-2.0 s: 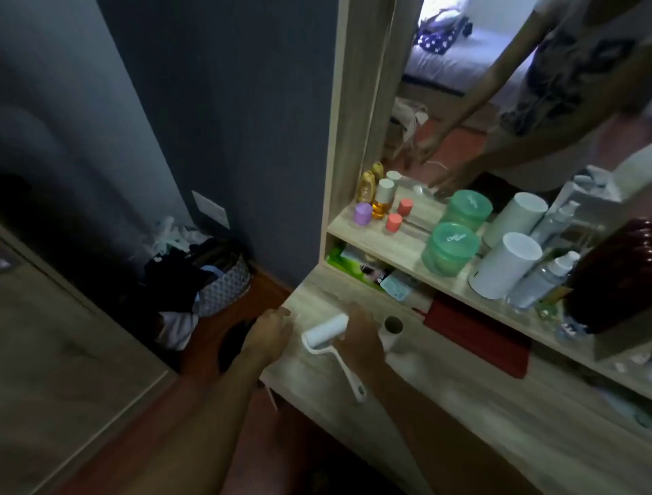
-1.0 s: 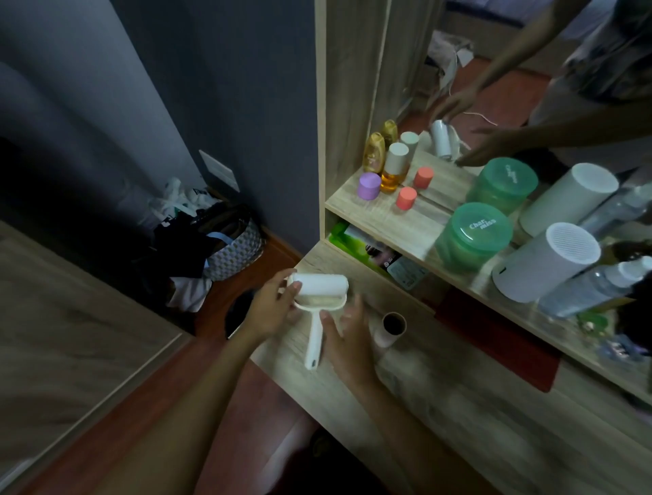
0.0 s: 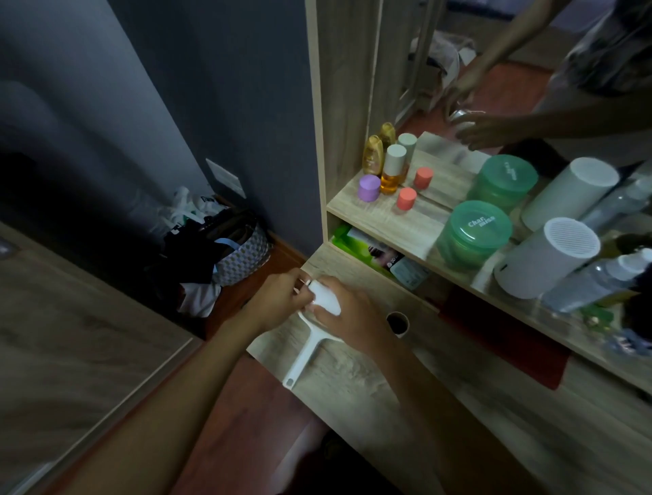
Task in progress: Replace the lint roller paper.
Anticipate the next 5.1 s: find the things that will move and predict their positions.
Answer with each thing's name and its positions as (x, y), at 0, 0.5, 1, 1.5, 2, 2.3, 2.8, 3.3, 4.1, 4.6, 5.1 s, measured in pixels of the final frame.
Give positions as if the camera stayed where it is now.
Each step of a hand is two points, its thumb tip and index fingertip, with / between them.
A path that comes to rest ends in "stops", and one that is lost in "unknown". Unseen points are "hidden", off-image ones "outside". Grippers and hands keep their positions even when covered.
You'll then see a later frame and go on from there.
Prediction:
white lint roller handle: (316, 336) (315, 336) (318, 315) (302, 336) (343, 316) (350, 312) stops
white lint paper roll: (324, 298) (329, 291) (346, 288) (356, 259) (365, 293) (351, 310) (338, 321) (356, 331) (290, 313) (286, 311) (269, 310)
round white end cap: hidden hidden hidden hidden hidden (336, 285) (302, 312) (309, 315) hidden hidden (309, 315)
left hand: (308, 291)/(311, 283) (316, 289)/(317, 281) (313, 277)/(332, 263) (301, 306)/(310, 310) (326, 291)/(328, 299) (325, 265)/(337, 277) (300, 305)/(313, 306) (311, 310)/(305, 309) (287, 286)/(279, 297) (282, 285)/(269, 296) (255, 282)/(251, 299)
right hand: (311, 304)/(317, 279) (319, 295)/(320, 273) (338, 268)/(333, 277) (354, 230)/(338, 245) (361, 273)/(351, 280) (345, 290)/(336, 306) (325, 303)/(319, 322) (341, 311)/(336, 323) (302, 309)/(285, 328) (311, 309)/(295, 319) (311, 326)/(311, 316)

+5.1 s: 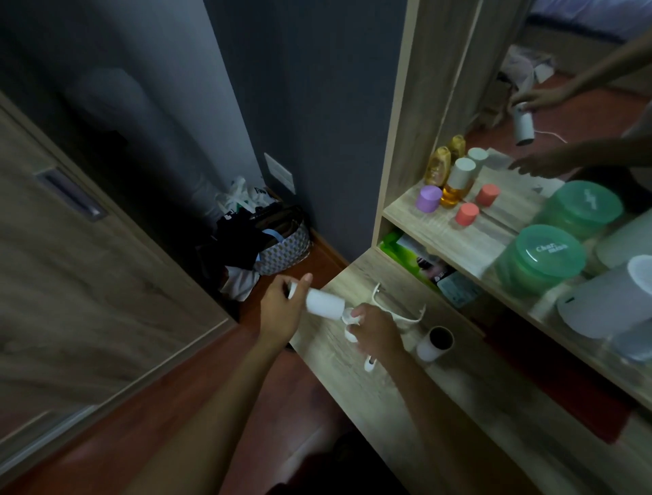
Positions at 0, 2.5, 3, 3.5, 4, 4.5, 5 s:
white lint paper roll: (319, 302) hidden (288, 316) (288, 316) (288, 316) hidden hidden
right hand: (352, 325)/(352, 316) (294, 329)/(308, 326) (293, 329)/(309, 325) (243, 270)/(267, 262) (268, 235)/(300, 217) (411, 317)/(427, 302) (426, 350)/(429, 336)

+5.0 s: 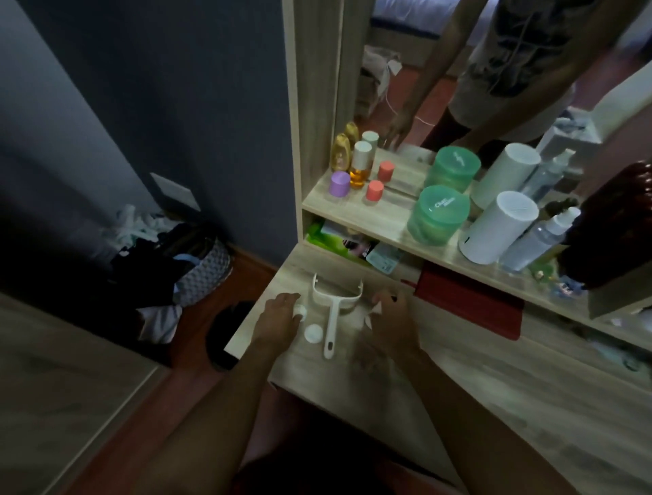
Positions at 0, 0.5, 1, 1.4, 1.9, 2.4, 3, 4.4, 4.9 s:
white lint roller handle: (335, 305) (335, 305) (335, 305) (335, 305) (335, 305) (335, 305) (335, 305) (335, 305) (344, 316)
white lint paper roll: (375, 313) (373, 301) (304, 270) (285, 270) (258, 262) (253, 275) (271, 272) (275, 286) (277, 289)
round white end cap: (300, 312) (291, 311) (265, 271) hidden hidden hidden hidden hidden hidden
round white end cap: (314, 334) (314, 334) (314, 334) (314, 334) (314, 334) (303, 320) (294, 262) hidden hidden
left hand: (299, 314)/(296, 292) (293, 312)/(291, 311) (270, 263)/(285, 263) (242, 251)/(270, 254) (222, 248)/(237, 251) (216, 262)/(233, 267) (237, 266)/(256, 271) (278, 263)/(288, 258) (269, 269)/(279, 267)
right hand: (375, 318)/(373, 305) (370, 301)/(378, 291) (302, 263)/(314, 255) (280, 262)/(289, 255) (300, 305)/(296, 286) (299, 314)/(301, 297) (297, 263)/(294, 256) (294, 257)/(303, 249) (346, 316)/(345, 314)

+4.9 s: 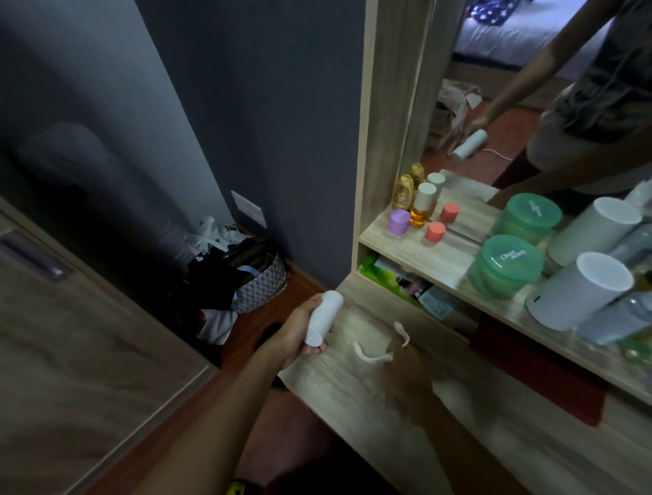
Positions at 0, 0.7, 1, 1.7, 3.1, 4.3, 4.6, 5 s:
white lint roller handle: (388, 356) (399, 359) (394, 345) (384, 338) (392, 360) (389, 347) (385, 341) (381, 324)
white lint paper roll: (324, 318) (361, 324) (358, 314) (348, 311) (361, 326) (354, 317) (349, 305) (362, 287)
left hand: (320, 298)/(329, 297) (355, 303)/(367, 317) (351, 292)/(366, 303) (340, 295)/(354, 296) (366, 305)/(371, 296) (355, 295)/(366, 292) (349, 282)/(360, 281) (341, 282)/(335, 260)
right hand: (389, 357)/(389, 354) (354, 370)/(381, 344) (345, 361)/(381, 324) (340, 357)/(374, 313) (395, 306)/(388, 323) (375, 311)/(373, 290) (356, 344)/(377, 296) (359, 320)/(369, 333)

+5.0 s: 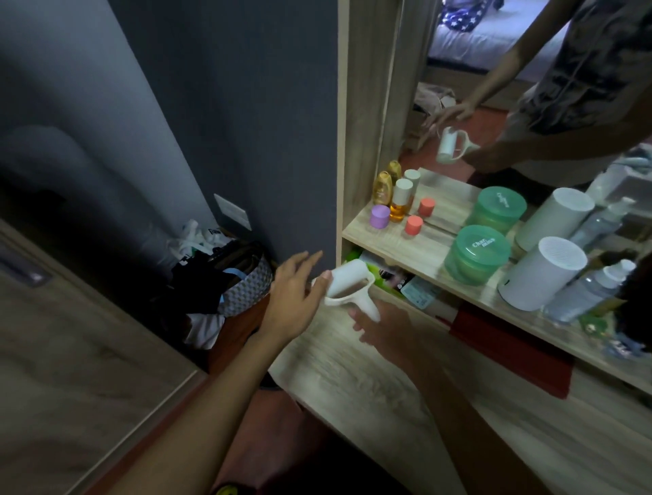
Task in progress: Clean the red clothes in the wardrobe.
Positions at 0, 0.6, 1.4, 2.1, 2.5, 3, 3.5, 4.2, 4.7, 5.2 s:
white lint roller handle: (361, 298) (253, 273) outside outside outside outside outside outside outside outside
white lint paper roll: (345, 278) (230, 255) outside outside outside outside outside outside outside outside
wooden sliding wardrobe door: (71, 367) (71, 367) (71, 367) outside outside outside hidden hidden hidden hidden
left hand: (325, 272)/(319, 252) (188, 279)/(186, 260) outside outside outside outside outside outside outside outside
right hand: (344, 309)/(354, 321) (245, 284)/(253, 296) outside outside outside outside outside outside outside outside

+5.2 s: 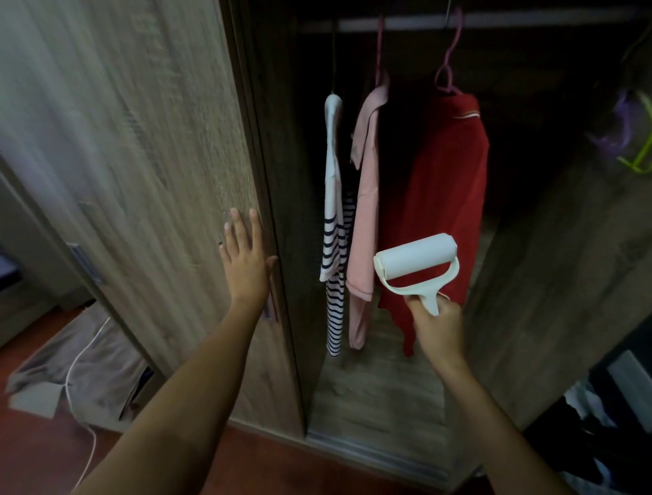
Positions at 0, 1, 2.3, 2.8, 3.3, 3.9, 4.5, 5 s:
white lint roller handle: (427, 291) (535, 264) (412, 218) (391, 262) (380, 287) (377, 316) (409, 255) (389, 289)
white lint paper roll: (416, 256) (534, 230) (397, 196) (381, 248) (369, 270) (363, 304) (397, 235) (375, 277)
wooden sliding wardrobe door: (143, 199) (317, 97) stops
red polo shirt on a pink hanger: (438, 209) (438, 209) (391, 214) (385, 205) (386, 204) (388, 197) (378, 203) (390, 205)
left hand: (277, 261)/(250, 214) (464, 206)/(450, 182) (334, 204)/(341, 199) (351, 204)/(338, 173) (340, 241)/(365, 206) (338, 239)/(349, 204) (349, 225)/(342, 196) (384, 251)/(358, 200)
right hand: (407, 293)/(409, 313) (515, 264)/(509, 265) (404, 226)/(407, 236) (389, 269)/(397, 264) (380, 295)/(378, 291) (379, 322)/(379, 320) (408, 265)/(407, 260) (391, 295)/(389, 289)

